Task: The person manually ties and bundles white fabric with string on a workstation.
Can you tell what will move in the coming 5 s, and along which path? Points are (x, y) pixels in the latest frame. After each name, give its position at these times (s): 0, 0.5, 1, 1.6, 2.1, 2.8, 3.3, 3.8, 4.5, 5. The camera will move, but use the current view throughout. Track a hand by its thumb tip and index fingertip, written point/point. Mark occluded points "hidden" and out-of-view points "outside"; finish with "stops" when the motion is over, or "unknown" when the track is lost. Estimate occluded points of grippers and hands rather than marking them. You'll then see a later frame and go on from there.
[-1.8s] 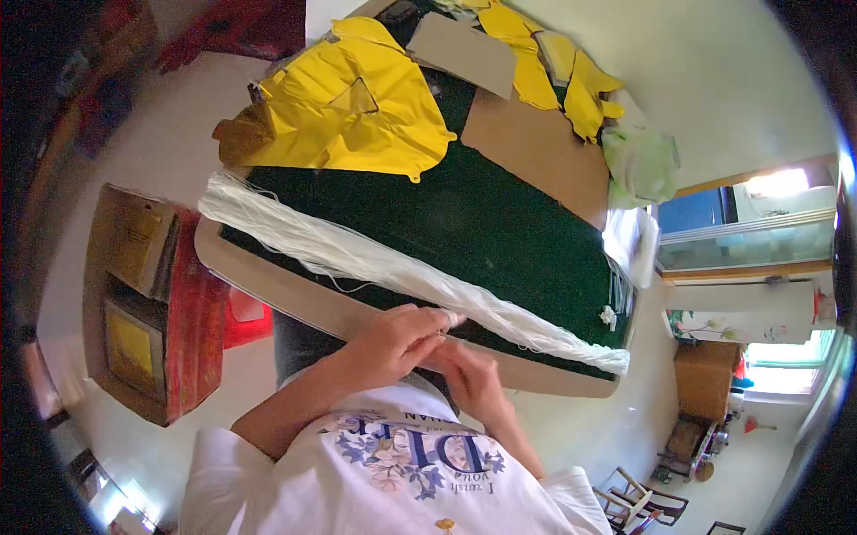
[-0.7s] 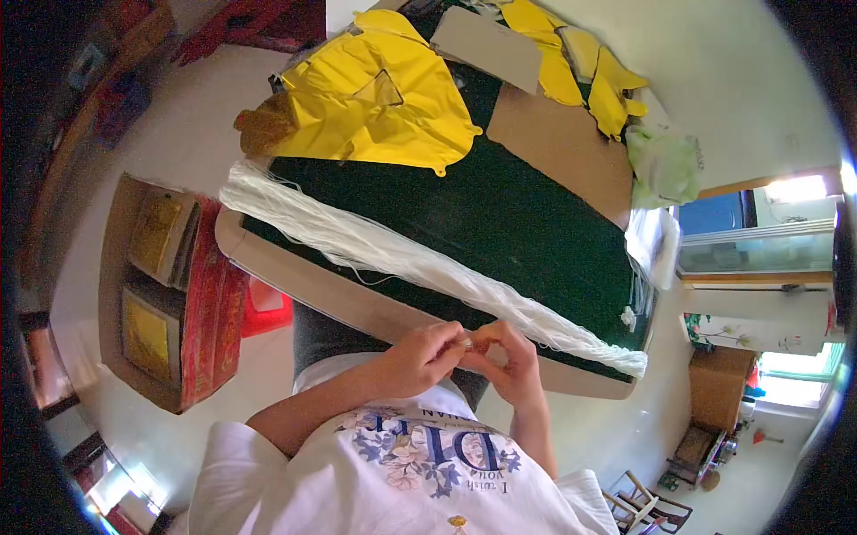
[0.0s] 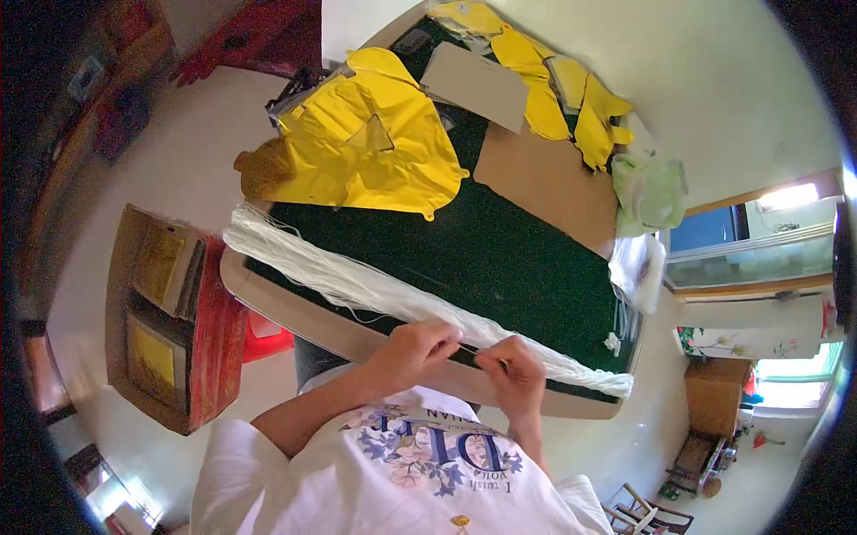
white string: (462, 346) (464, 349) (454, 357) (452, 358) (451, 345) (448, 340) (457, 332) (630, 344) hidden hidden
left hand: (457, 351)/(457, 344) (459, 351)/(453, 356) (438, 317)/(442, 320) (461, 346)/(468, 345) (448, 347)/(450, 340) (446, 342)/(445, 335) (448, 350)/(452, 339) (444, 339)/(453, 332) (450, 340)/(460, 330) (387, 319)/(387, 313)
right hand: (481, 358)/(484, 355) (466, 360)/(465, 349) (472, 363)/(474, 358) (473, 357)/(474, 352) (473, 357)/(472, 354) (457, 357)/(450, 350) (464, 343)/(463, 337) (630, 341)/(632, 341) (515, 339)/(517, 333) (528, 350)/(532, 348)

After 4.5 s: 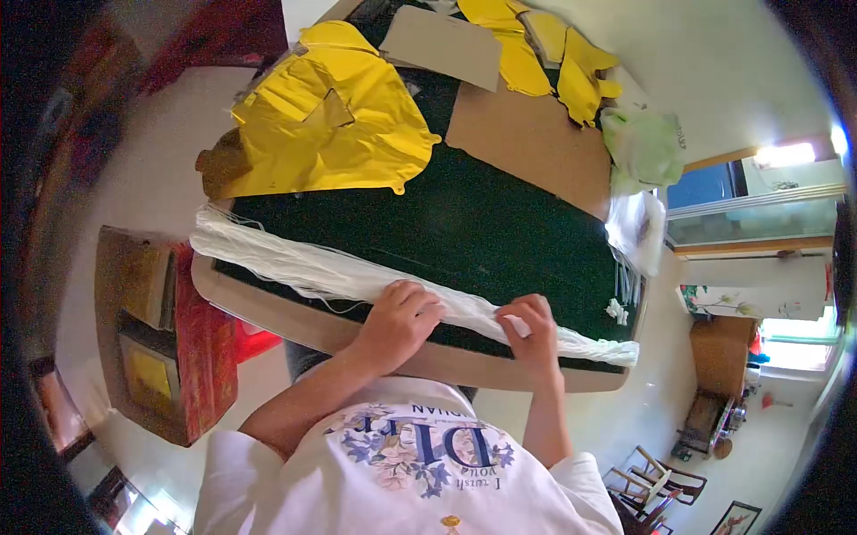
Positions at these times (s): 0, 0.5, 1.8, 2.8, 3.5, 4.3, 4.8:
white string: hidden (430, 310) (396, 324) (445, 337) (423, 320) (433, 313) (445, 321)
left hand: (433, 324)/(441, 313) (360, 309)/(357, 303) (503, 392)/(500, 389) (436, 346)/(436, 353) (432, 337)/(431, 344) (433, 335)/(435, 334) (438, 346)/(444, 335)
right hand: (505, 317)/(508, 310) (521, 328)/(525, 325) (453, 354)/(450, 341) (445, 356)/(444, 349) (438, 368)/(430, 356) (438, 364)/(437, 353) (441, 351)/(437, 342)

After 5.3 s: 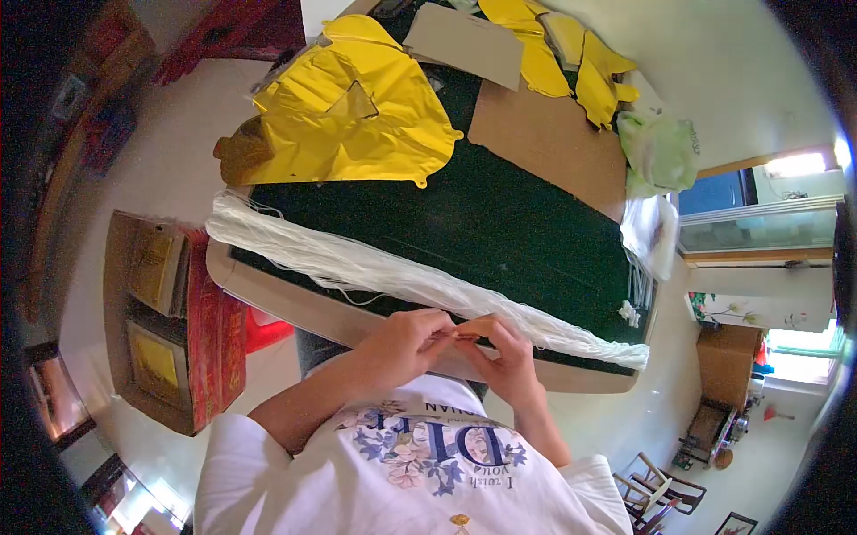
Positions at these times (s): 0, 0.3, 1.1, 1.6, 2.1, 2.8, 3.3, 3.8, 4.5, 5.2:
white string: (454, 333) (447, 328) (469, 351) (443, 324) (445, 317) (467, 322) (447, 301) (444, 323) (467, 326) (470, 312)
left hand: (449, 344)/(451, 332) (442, 305)/(445, 299) (459, 358)/(466, 349) (448, 328)/(440, 320) (440, 324)/(441, 315) (455, 322)/(454, 316) (447, 299)/(441, 297) (444, 327)/(436, 324) (457, 322)/(454, 314) (455, 316)/(453, 313)
right hand: (461, 343)/(462, 333) (468, 345)/(470, 339) (469, 336)/(461, 332) (463, 339)/(460, 327) (473, 334)/(471, 327) (455, 333)/(456, 328) (448, 332)/(449, 318) (478, 314)/(476, 299) (466, 327)/(466, 317) (463, 333)/(463, 326)

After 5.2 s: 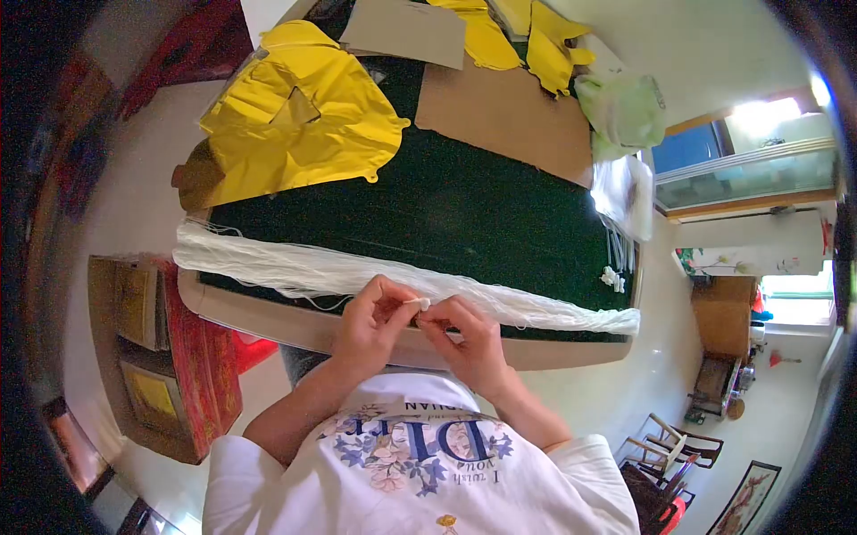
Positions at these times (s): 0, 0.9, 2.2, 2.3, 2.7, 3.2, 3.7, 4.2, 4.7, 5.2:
white string: (423, 304) (439, 340) (597, 267) stops
white string: hidden hidden hidden hidden (491, 288) (468, 330) (401, 347) (399, 362) (397, 340) (425, 387)
left hand: (417, 308)/(415, 306) (424, 347)/(429, 339) (408, 336)/(417, 318) (409, 335)/(419, 316) (408, 332)/(416, 312) (445, 342)/(455, 325) (346, 300)/(366, 301) (388, 339)/(396, 331) (412, 363)/(421, 356) (412, 388)/(419, 382)
right hand: (429, 325)/(428, 318) (442, 350)/(443, 341) (569, 275)/(572, 269) (522, 289)/(524, 283) (490, 296)/(493, 292) (481, 335)/(483, 334) (435, 362)/(429, 360) (393, 377)/(382, 363) (419, 373)/(412, 366) (431, 364)/(426, 354)

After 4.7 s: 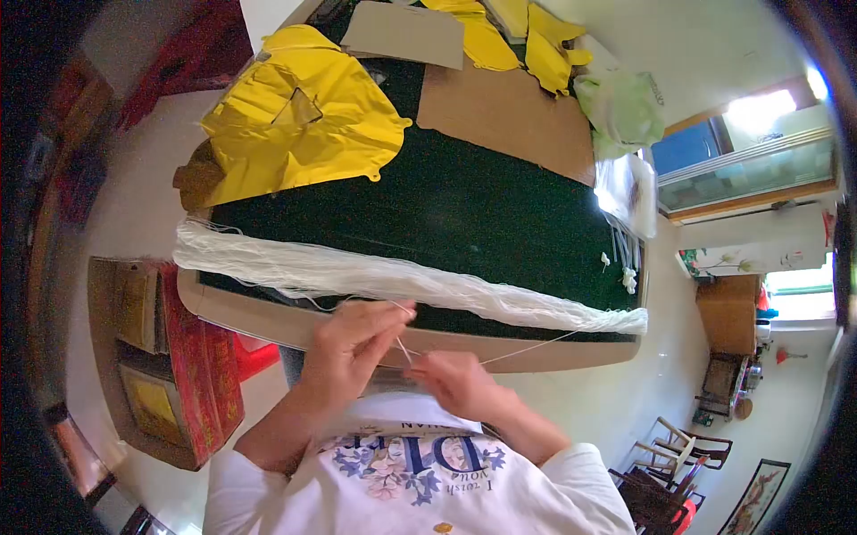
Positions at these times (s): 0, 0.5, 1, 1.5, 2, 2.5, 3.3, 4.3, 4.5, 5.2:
white string: (402, 337) (431, 386) (420, 348) (412, 334) (424, 370) (427, 368) (415, 347) (432, 385) (422, 363) (420, 350)
left hand: (418, 360)/(427, 352) (418, 386)/(425, 380) (417, 374)/(421, 368) (413, 355)/(415, 350) (420, 379)/(422, 370) (412, 370)/(420, 354) (412, 355)/(410, 343) (417, 390)/(427, 382) (419, 366)/(420, 356) (412, 356)/(414, 345)
right hand: (424, 373)/(417, 366) (437, 363)/(432, 352) (436, 377)/(429, 364) (422, 382)/(415, 370) (435, 359)/(424, 352) (445, 352)/(436, 346) (425, 360)/(418, 338) (433, 379)/(427, 380) (430, 361)/(424, 361) (426, 358)/(426, 346)

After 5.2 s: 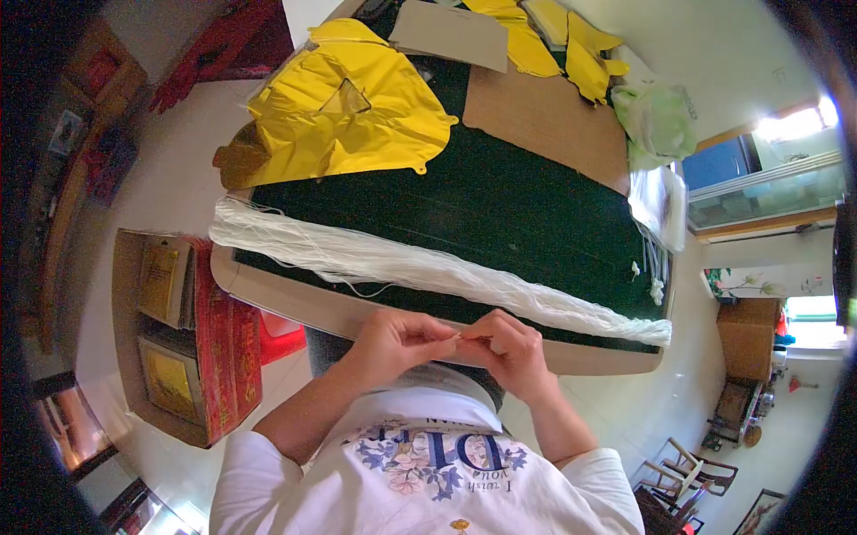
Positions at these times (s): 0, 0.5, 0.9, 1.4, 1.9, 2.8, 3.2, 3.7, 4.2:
white string: (458, 340) (463, 347) (462, 343) (463, 328) (456, 310) (600, 260) (640, 258) stops
left hand: (450, 345)/(452, 335) (457, 345)/(458, 347) (453, 340)/(452, 336) (449, 331)/(448, 322) (448, 320)/(446, 313) (479, 330)/(494, 317) (432, 308)/(440, 299) (445, 320)/(458, 305) (445, 314)/(455, 293)
right hand: (463, 349)/(465, 337) (465, 331)/(466, 323) (468, 334)/(466, 324) (469, 329)/(468, 322) (466, 333)/(466, 326) (609, 258)/(611, 258) (648, 250)/(648, 247) (545, 290)/(549, 284) (541, 288)/(543, 281)

